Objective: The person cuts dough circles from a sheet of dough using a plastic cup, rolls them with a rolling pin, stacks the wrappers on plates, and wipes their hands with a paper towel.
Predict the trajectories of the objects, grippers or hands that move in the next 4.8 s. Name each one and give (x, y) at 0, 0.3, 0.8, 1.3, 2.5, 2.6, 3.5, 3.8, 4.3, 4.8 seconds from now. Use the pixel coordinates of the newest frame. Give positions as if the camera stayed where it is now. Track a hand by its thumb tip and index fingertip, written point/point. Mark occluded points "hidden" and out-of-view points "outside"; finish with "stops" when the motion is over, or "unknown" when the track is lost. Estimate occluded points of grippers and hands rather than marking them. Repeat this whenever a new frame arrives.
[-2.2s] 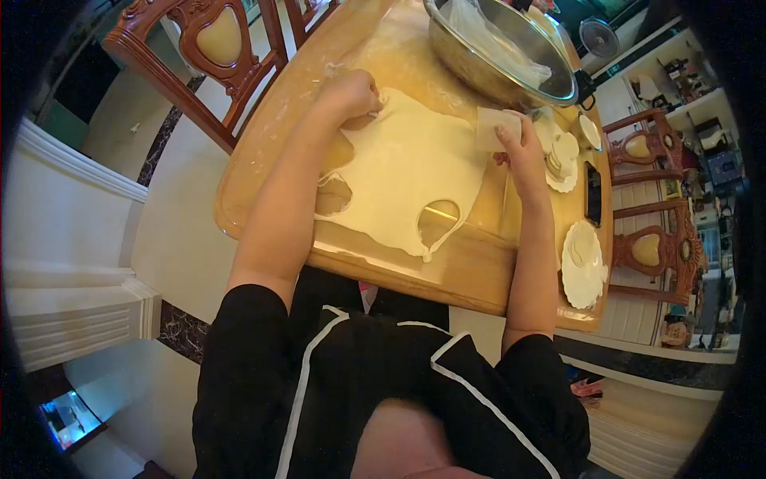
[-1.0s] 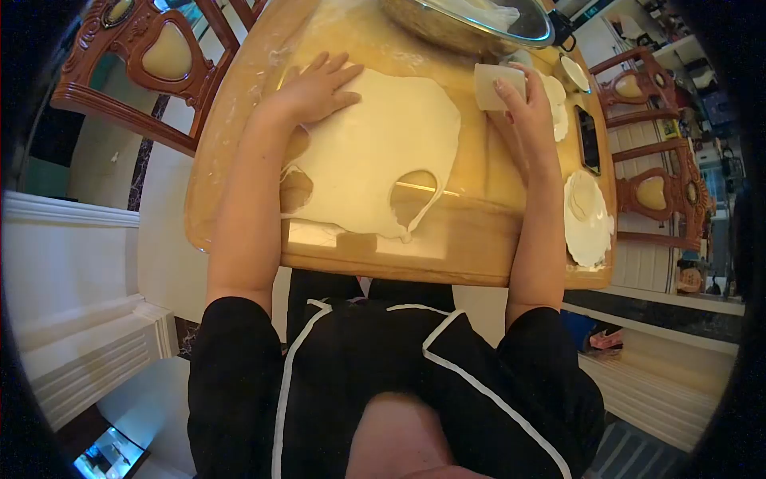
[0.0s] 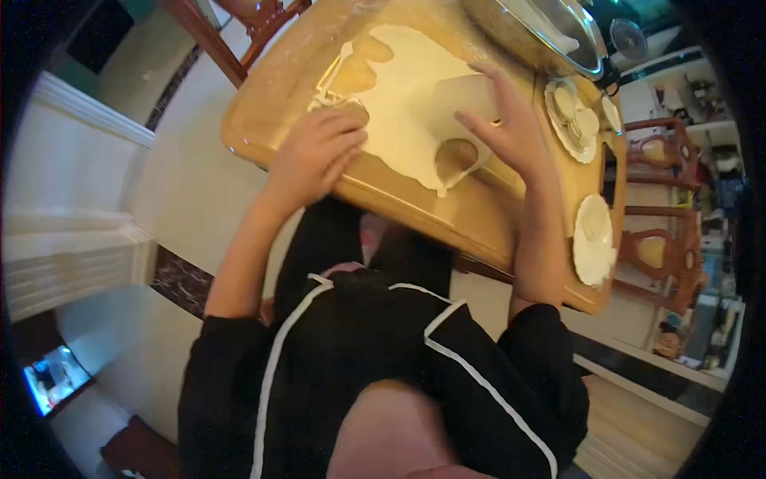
translucent plastic cup: (464, 105) (409, 131) (394, 128) (395, 134) (395, 130) (392, 135) (490, 140) (515, 165) (530, 171) (524, 168)
dough sheet with round holes: (405, 105) (403, 92) (390, 84) (389, 85) (399, 85) (403, 79) (418, 93) (442, 99) (427, 100) (427, 100)
round dough wrapper: hidden hidden hidden hidden hidden hidden (441, 129) (451, 132) (470, 127) (536, 149)
left hand: (354, 150)/(360, 135) (345, 152)/(350, 140) (346, 151)/(346, 142) (347, 150)/(345, 143) (346, 149)/(347, 142) (345, 150)/(347, 143) (356, 136)/(360, 124) (430, 142)/(437, 111) (477, 130)/(475, 115) (547, 138)/(548, 129)
right hand: (461, 114)/(476, 70) (401, 147)/(398, 101) (370, 145)/(387, 112) (380, 151)/(377, 119) (372, 133)/(403, 98) (369, 140)/(386, 101) (498, 123)/(503, 121) (529, 155)/(536, 150) (526, 184)/(552, 160) (561, 172)/(586, 153)

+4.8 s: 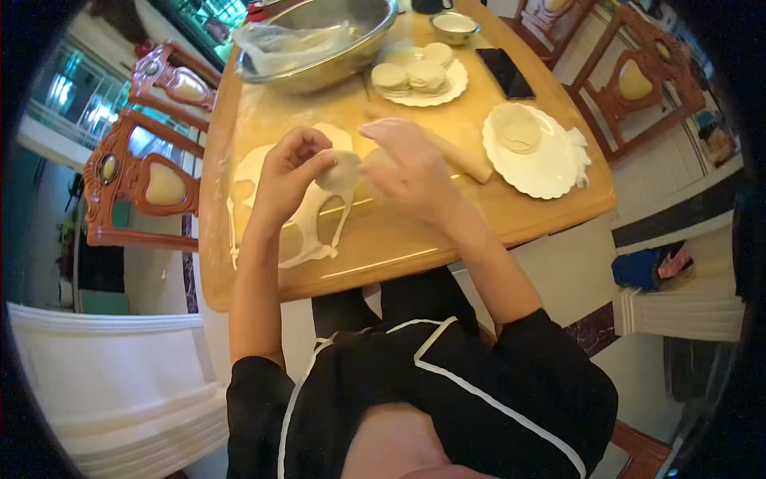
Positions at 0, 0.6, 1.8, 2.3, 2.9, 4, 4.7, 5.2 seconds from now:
translucent plastic cup: (378, 171) (378, 171) (378, 171) (302, 170) (258, 201) (259, 202) stops
dough sheet with round holes: (299, 204) (299, 204) (299, 204) (299, 204) (291, 208) (280, 217) (270, 221) (265, 224)
round dough wrapper: (339, 171) (468, 43) hidden hidden hidden hidden hidden hidden
left hand: (335, 155)/(331, 148) (286, 145)/(290, 141) (207, 163)/(207, 152) (278, 271)/(276, 263) (254, 247)/(252, 243) stops
right hand: (358, 170)/(368, 128) (464, 32)/(471, 29) (375, 194)/(349, 156) (292, 189)/(284, 145) (260, 209)/(236, 190) (251, 216)/(253, 182) (260, 222)/(234, 198) (256, 220)/(242, 189)

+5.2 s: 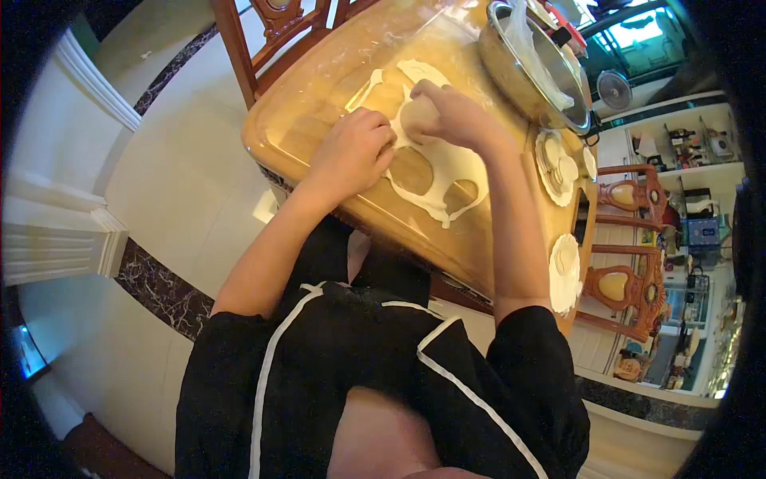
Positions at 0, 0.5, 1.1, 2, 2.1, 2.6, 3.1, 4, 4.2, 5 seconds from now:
translucent plastic cup: (420, 117) (424, 115) (434, 114) (522, 181) (524, 183) (526, 186) (529, 190) (473, 122) (502, 138) (476, 118)
wooden rolling pin: (534, 215) (534, 215) (534, 215) (534, 215) (534, 215) (534, 215) (535, 201) (509, 245) stops
dough sheet with round holes: (431, 147) (437, 152) (449, 151) (468, 153) stops
round dough wrapper: hidden hidden (429, 132) (423, 127) (445, 129) (520, 157) (502, 222) (518, 237) stops
left hand: (389, 151)/(388, 141) (399, 151)/(403, 128) (399, 153)/(397, 140) (427, 122)/(422, 115) (449, 120)/(445, 116) (512, 137)/(504, 140) (510, 216)/(510, 210) (479, 134)/(497, 114) (523, 143)/(540, 128) (533, 210)/(531, 205)
right hand: (409, 127)/(420, 89) (404, 122)/(426, 90) (429, 88)/(455, 82) (505, 189)/(524, 164) (510, 180)/(532, 157) (529, 170)/(527, 165) (557, 198)/(555, 200) (525, 258)/(532, 242) (521, 227)/(536, 216) (530, 244)/(538, 245)

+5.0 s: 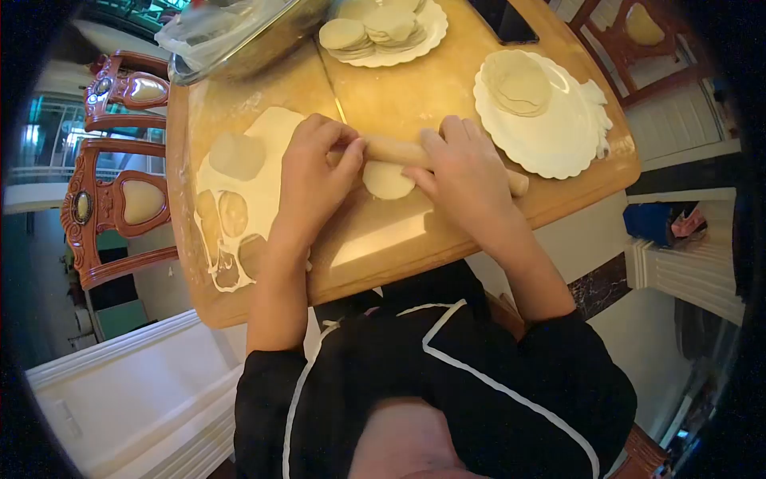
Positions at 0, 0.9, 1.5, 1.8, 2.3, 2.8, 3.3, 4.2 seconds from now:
wooden rolling pin: (437, 159) (446, 149) (409, 158) (404, 165) (432, 138) (446, 139) (391, 187) (413, 123)
round dough wrapper: (389, 177) (389, 177) (350, 186) (346, 189) (370, 171) (364, 147) (365, 189) (375, 166)
left hand: (356, 141)/(350, 137) (341, 192)/(339, 180) (355, 225)/(351, 198) (353, 227)/(347, 199) (344, 176)/(343, 156) (367, 133)/(362, 125) (357, 230)/(354, 202) (369, 166)/(361, 153)
right hand: (417, 162)/(431, 146) (440, 143)/(443, 136) (346, 171)/(339, 137) (340, 165)/(314, 155) (419, 151)/(432, 134) (431, 141)/(445, 133) (381, 197)/(377, 162) (425, 141)/(444, 131)

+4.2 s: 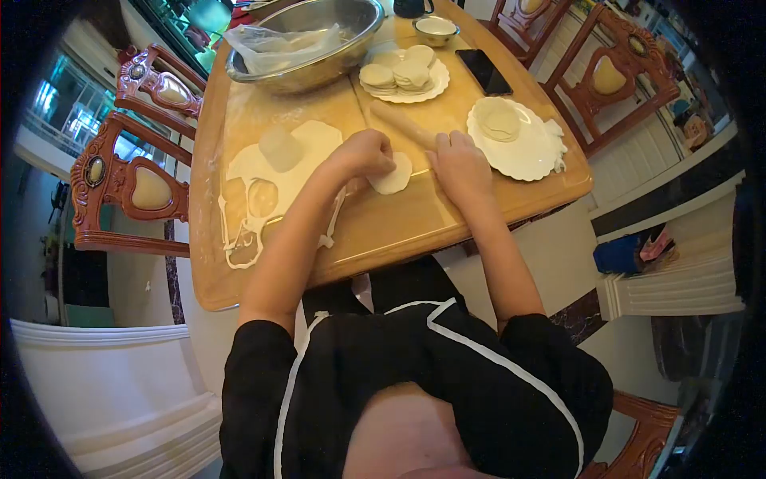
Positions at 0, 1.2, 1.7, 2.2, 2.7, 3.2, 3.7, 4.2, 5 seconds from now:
wooden rolling pin: (425, 138) (413, 148) (413, 148) (402, 145) (387, 182) (401, 145) (393, 134) stops
round dough wrapper: (390, 172) (387, 185) (387, 158) (388, 186) (366, 199) (385, 190) (385, 189) (389, 189) (414, 46)
left hand: (387, 170)/(381, 161) (369, 195)/(370, 179) (377, 156)/(375, 165) (386, 216)/(385, 201) (379, 233)/(378, 207) (382, 231)/(384, 215) (380, 236)/(372, 227) (374, 232)/(374, 209) (371, 228)/(371, 208)
right hand: (430, 154)/(444, 147) (403, 196)/(402, 179) (386, 157)/(385, 156) (414, 164)/(410, 139) (391, 193)/(387, 164) (390, 148)/(399, 134) (384, 178)/(396, 161) (401, 169)/(405, 163) (416, 28)/(414, 22)

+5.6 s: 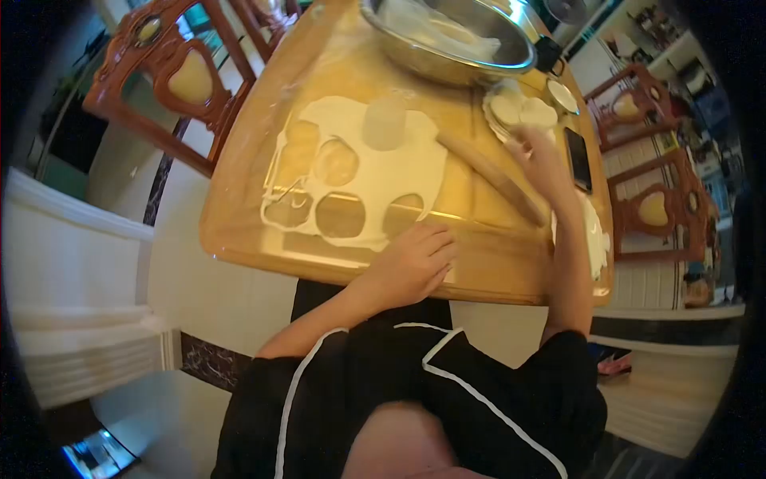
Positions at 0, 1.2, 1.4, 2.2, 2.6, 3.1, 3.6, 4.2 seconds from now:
translucent plastic cup: (384, 123) (505, 199) (527, 205) (525, 216) stops
wooden rolling pin: (491, 176) (491, 176) (491, 176) (436, 172) (427, 193) (405, 201) (396, 197) (402, 174)
dough sheet with round holes: (365, 171) (365, 171) (365, 171) (361, 168) (356, 165) (356, 160) stops
left hand: (446, 266)/(455, 252) (337, 216)/(334, 204) (337, 224)/(335, 212) (335, 220)/(334, 208) (326, 214)/(325, 209) (320, 210)/(320, 206) stops
right hand: (510, 148)/(513, 134) (493, 203)/(513, 174) (520, 206)/(537, 188) (409, 183)/(404, 171) (376, 202)/(371, 175) (360, 224)/(345, 188) (341, 221)/(329, 183) (383, 179)/(372, 157)

